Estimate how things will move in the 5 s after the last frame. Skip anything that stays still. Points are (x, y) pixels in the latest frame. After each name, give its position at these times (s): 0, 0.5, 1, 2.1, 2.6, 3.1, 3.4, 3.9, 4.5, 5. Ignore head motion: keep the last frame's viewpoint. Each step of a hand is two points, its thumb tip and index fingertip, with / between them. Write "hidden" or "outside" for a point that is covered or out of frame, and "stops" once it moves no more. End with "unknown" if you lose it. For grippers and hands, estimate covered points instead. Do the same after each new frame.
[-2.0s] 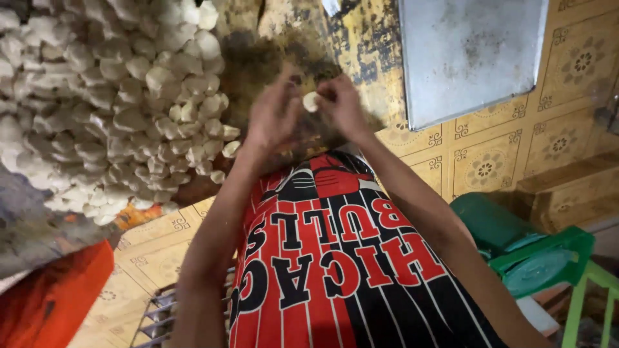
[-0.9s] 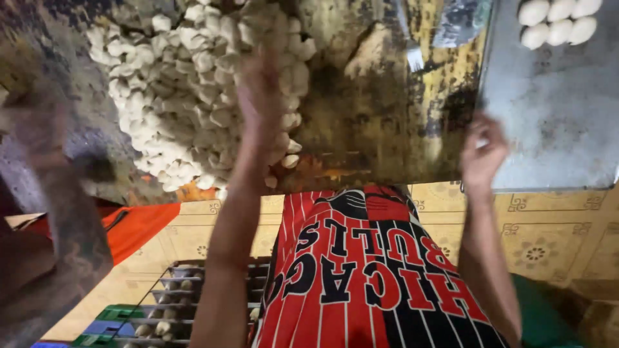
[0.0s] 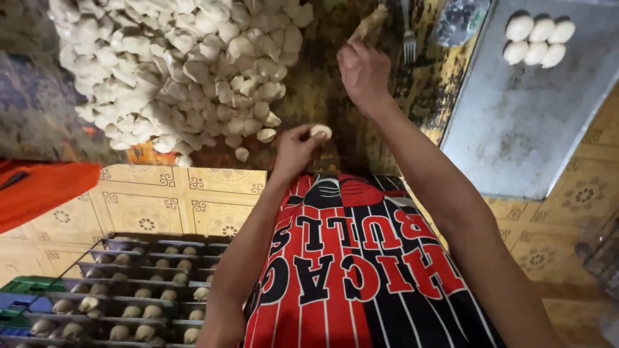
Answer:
white dough piece: (321, 132) (327, 95) (333, 116) hidden (380, 126) (505, 77) (584, 46) stops
white dough piece: hidden hidden hidden hidden hidden hidden hidden (294, 45) (324, 127) (341, 84)
left hand: (325, 133)/(324, 131) (325, 97)/(324, 91) (333, 125)/(339, 108) (363, 138)/(370, 116) (346, 112)/(356, 94) (334, 127)/(341, 98) (304, 76)/(304, 56) (308, 53)/(296, 20) (325, 132)/(324, 124) (338, 86)/(336, 80)
right hand: (341, 53)/(349, 63) (340, 128)/(330, 101) (337, 127)/(340, 113) (365, 127)/(364, 121) (381, 129)/(386, 122) unknown

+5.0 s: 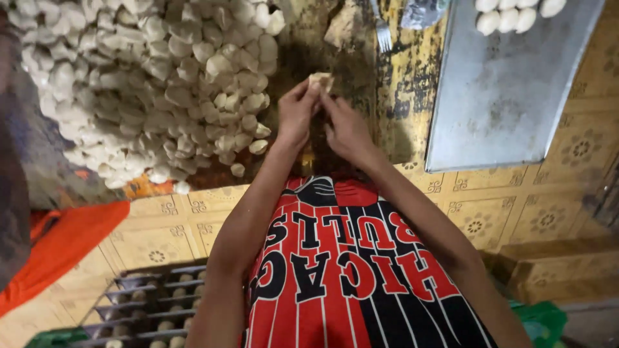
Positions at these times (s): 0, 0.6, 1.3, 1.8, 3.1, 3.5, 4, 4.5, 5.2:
white dough piece: (320, 82) (327, 105) (350, 97) (337, 101) (362, 126) (443, 82) (545, 26) stops
white dough piece: hidden hidden hidden hidden hidden hidden hidden (305, 104) (320, 89)
left hand: (318, 85)/(315, 79) (328, 108)/(325, 96) (341, 106)/(344, 90) (339, 109)/(341, 96) (334, 109)/(341, 90) (336, 125)/(336, 93) (236, 13)/outside (303, 113)/(305, 91) (320, 96)/(316, 86)
right hand: (328, 120)/(321, 95) (330, 122)/(333, 99) (352, 103)/(354, 83) (341, 120)/(342, 101) (361, 128)/(364, 120) (521, 69)/(522, 66) (463, 85)/(457, 79) (339, 47)/(338, 37) (338, 90)/(330, 81)

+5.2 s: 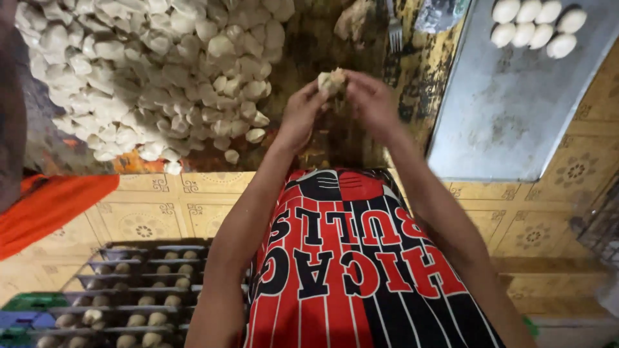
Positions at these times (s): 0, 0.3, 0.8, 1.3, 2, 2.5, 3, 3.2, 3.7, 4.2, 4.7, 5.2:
white dough piece: (329, 83) (330, 97) (343, 108) (359, 125) (419, 111) hidden hidden hidden (583, 35) stops
white dough piece: hidden hidden hidden hidden hidden hidden hidden hidden (312, 138) (318, 83) (330, 107) (360, 108)
left hand: (327, 90)/(324, 79) (331, 99)/(329, 87) (344, 110)/(344, 102) (349, 125)/(351, 120) (352, 107)/(360, 84) (344, 123)/(344, 91) outside outside (314, 138)/(313, 135) (322, 92)/(323, 82) (331, 112)/(331, 99) (348, 116)/(353, 102)
right hand: (347, 87)/(340, 76) (346, 107)/(346, 92) (343, 125)/(341, 108) (357, 123)/(355, 121) (403, 118)/(408, 109) (561, 66)/(559, 66) (405, 113)/(396, 111) (367, 82)/(360, 73) (337, 31)/(341, 30) (334, 116)/(327, 90) (334, 121)/(337, 103) (357, 110)/(355, 104)

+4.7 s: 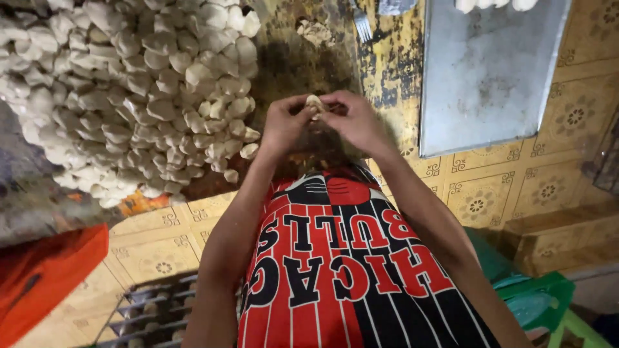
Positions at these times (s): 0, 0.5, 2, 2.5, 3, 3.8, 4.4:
white dough piece: (313, 103) (337, 102) hidden hidden (537, 0) stops
white dough piece: hidden hidden hidden hidden (234, 104) (295, 121) (296, 112)
left hand: (317, 109)/(314, 97) (335, 109)/(336, 95) (350, 109)/(349, 77) (241, 74)/(244, 57) (248, 111)/(237, 83) (310, 113)/(310, 105) (317, 111)/(313, 96)
right hand: (321, 117)/(321, 99) (341, 102)/(338, 97) (508, 38)/(513, 50) (469, 70)/(460, 65) (325, 55)/(325, 45) (326, 63)/(325, 70) (313, 108)/(313, 90)

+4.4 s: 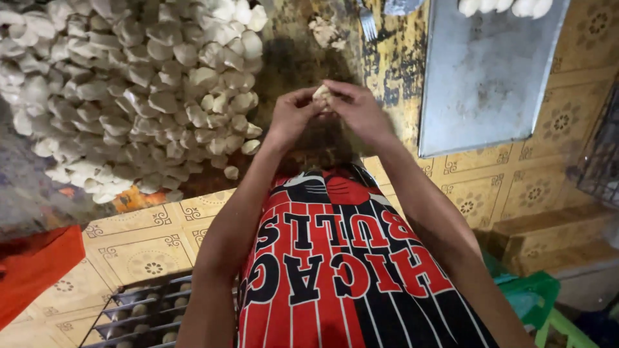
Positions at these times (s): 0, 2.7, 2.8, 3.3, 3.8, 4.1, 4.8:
white dough piece: (322, 94) hidden hidden outside stops
white dough piece: hidden hidden hidden (310, 122) (310, 74) (308, 51) (319, 33)
left hand: (326, 103)/(321, 88) (218, 51)/(224, 16) (217, 39)/(219, 34) (317, 124)/(312, 118) (312, 83)/(311, 75) (306, 60)/(311, 53) (320, 40)/(317, 33)
right hand: (325, 98)/(324, 81) (468, 45)/(458, 43) (414, 64)/(406, 62) (313, 27)/(313, 14) (332, 36)/(335, 44) (328, 63)/(322, 42) (329, 61)/(330, 55)

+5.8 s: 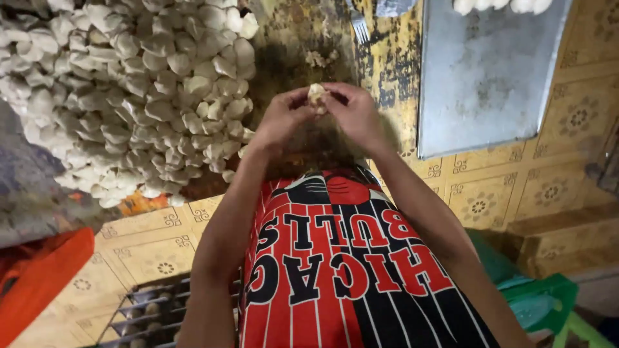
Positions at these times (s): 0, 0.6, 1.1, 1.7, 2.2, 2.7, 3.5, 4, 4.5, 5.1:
white dough piece: (316, 96) (327, 97) (347, 99) (354, 106) (505, 50) (527, 27) outside outside outside hidden
white dough piece: hidden hidden hidden hidden hidden hidden hidden (308, 125) (325, 90) (311, 110)
left hand: (320, 109)/(318, 87) (328, 107)/(327, 91) (336, 109)/(338, 101) (344, 138)/(344, 106) (337, 113)/(343, 90) (337, 113)/(331, 84) (234, 78)/(230, 74) (312, 126)/(307, 125) (333, 103)/(323, 83) (313, 119)/(315, 104)
right hand: (326, 98)/(325, 82) (333, 101)/(327, 91) (344, 111)/(340, 105) (346, 115)/(346, 108) (466, 66)/(464, 61) unknown

